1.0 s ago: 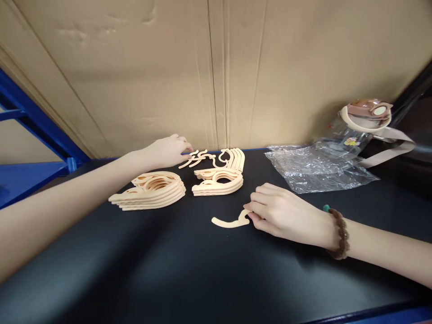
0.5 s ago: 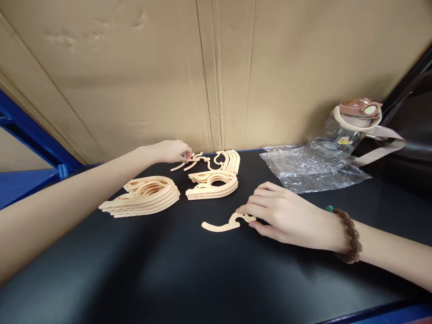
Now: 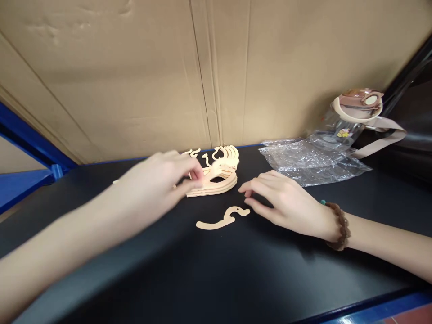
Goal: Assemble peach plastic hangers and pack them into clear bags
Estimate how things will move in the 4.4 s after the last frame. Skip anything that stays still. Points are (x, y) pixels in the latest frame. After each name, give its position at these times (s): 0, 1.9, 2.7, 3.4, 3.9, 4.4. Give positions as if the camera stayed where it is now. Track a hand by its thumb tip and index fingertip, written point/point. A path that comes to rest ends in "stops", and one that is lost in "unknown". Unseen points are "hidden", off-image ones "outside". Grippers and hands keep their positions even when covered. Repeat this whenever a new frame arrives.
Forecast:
peach plastic hanger hook: (207, 161) (207, 161) (210, 144) (223, 250) (218, 245) (206, 249)
left hand: (201, 178)/(195, 183) (200, 154)/(193, 160) (210, 145)/(201, 149) (210, 252)/(218, 248) (205, 239)/(209, 247) unknown
right hand: (249, 200)/(244, 198) (245, 217)/(246, 218) (244, 223)/(245, 217) (240, 217)/(240, 215) (236, 160)/(234, 162) (233, 155)/(240, 148)

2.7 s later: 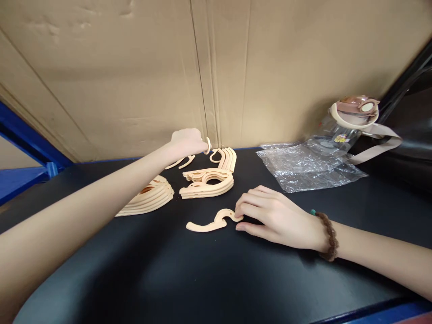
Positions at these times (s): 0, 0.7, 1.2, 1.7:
peach plastic hanger hook: (208, 146) (217, 254) (212, 248) (200, 252)
left hand: (207, 148)/(198, 151) (203, 257)/(211, 253) (197, 244)/(202, 252) unknown
right hand: (237, 227)/(239, 221) (234, 222)/(234, 219) (233, 163)/(231, 165) (230, 157)/(238, 151)

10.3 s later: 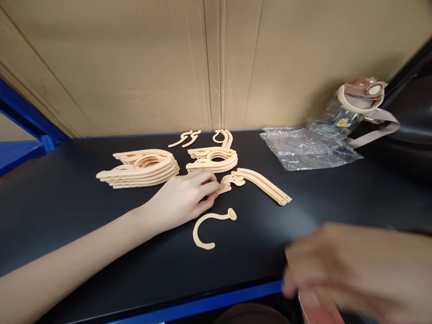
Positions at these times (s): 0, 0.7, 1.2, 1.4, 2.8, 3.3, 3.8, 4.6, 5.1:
peach plastic hanger hook: (205, 219) (205, 219) (205, 219) (205, 219) (254, 153) (250, 141) (247, 158) (250, 164) (247, 172)
peach plastic hanger arm: (262, 186) (263, 186) (251, 195) (245, 184) (249, 192) (245, 204) (235, 225) (222, 211) (209, 210)
peach plastic hanger arm: (268, 183) (269, 183) (258, 195) (252, 184) (268, 197) stops
left hand: (217, 191)/(217, 194) (213, 190)/(214, 195) (214, 191)/(220, 188) (216, 192)/(218, 193) (246, 255)/(261, 225) (237, 235)/(240, 225) (235, 229)/(228, 225) (215, 214)/(216, 224) (232, 214)/(227, 213)

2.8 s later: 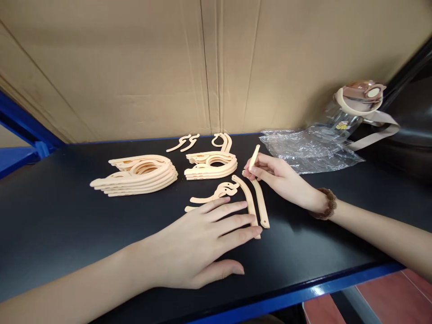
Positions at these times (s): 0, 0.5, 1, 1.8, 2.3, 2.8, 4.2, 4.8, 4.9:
peach plastic hanger hook: (254, 158) (250, 146) (247, 165) (250, 171) (248, 180) (245, 182) (240, 186) (242, 182) (242, 181)
peach plastic hanger arm: (250, 201) (246, 213) (236, 237) (222, 223) (208, 221) (203, 209) (199, 197) (195, 196) (194, 196)
left hand: (249, 271)/(263, 237) (239, 249)/(241, 237) (235, 240)/(229, 236) (214, 225)/(215, 236) (233, 226)/(227, 224) (234, 226)/(231, 225) (234, 222)/(233, 222) (232, 218)/(232, 218) (231, 217)/(231, 218)
right hand: (249, 168)/(246, 173) (250, 165)/(248, 174) (245, 187)/(250, 190) (248, 197)/(251, 189) (248, 200)/(247, 197) (245, 204)/(242, 197) (242, 204)/(232, 192) (238, 201)/(239, 191) (238, 200)/(239, 191)

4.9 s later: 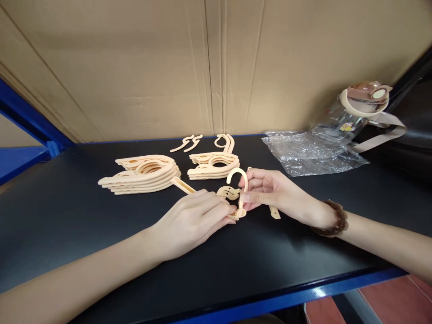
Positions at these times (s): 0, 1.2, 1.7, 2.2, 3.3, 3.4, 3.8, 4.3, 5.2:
peach plastic hanger hook: (244, 181) (246, 181) (249, 178) (251, 177) (222, 167) (221, 167) (221, 168) (222, 171) (231, 176)
peach plastic hanger arm: (198, 195) (198, 195) (197, 199) (195, 199) (198, 227) (198, 226) (197, 226) (197, 229) (199, 234)
peach plastic hanger arm: (273, 208) (273, 208) (273, 208) (273, 208) (264, 181) (272, 185) (261, 189) (248, 203) (246, 209)
left hand: (234, 217)/(233, 217) (232, 218)/(242, 215) (232, 214)/(238, 211) (230, 210)/(237, 204) (225, 192)/(232, 185) (224, 190)/(232, 183) (223, 184)/(234, 193) (223, 188)/(233, 194) (235, 202)/(243, 204)
right hand: (240, 200)/(242, 191) (239, 208)/(247, 196) (238, 199)/(248, 191) (239, 199)/(251, 190) (264, 179)/(271, 184) (264, 179)/(269, 183) (255, 180)/(253, 186) (245, 209)/(243, 207) (244, 212)/(249, 206)

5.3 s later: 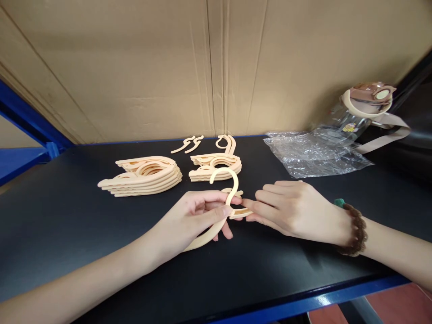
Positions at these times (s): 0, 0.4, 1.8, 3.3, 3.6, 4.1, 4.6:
peach plastic hanger hook: (235, 179) (235, 178) (241, 184) (247, 191) (247, 200) (248, 195) (263, 180)
peach plastic hanger arm: (204, 238) (205, 236) (191, 228) (248, 228) (245, 216) (246, 209) (263, 187)
peach plastic hanger arm: (250, 212) (251, 215) (259, 218) (249, 180) (246, 190) (247, 187) (262, 175)
small curved peach hanger clip: (234, 199) (234, 199) (234, 199) (234, 199) (234, 199) (234, 199) (224, 201)
left hand: (239, 207)/(246, 207) (236, 207)/(245, 202) (232, 214)/(233, 232) (239, 232)/(245, 225) (231, 216)/(229, 212) (228, 209)/(219, 202) (223, 206)/(229, 195)
right hand: (249, 216)/(251, 209) (248, 220)/(250, 211) (251, 221)/(256, 225) (269, 189)/(259, 196) (266, 194)/(260, 203) (260, 210)/(245, 181) (268, 189)/(258, 174)

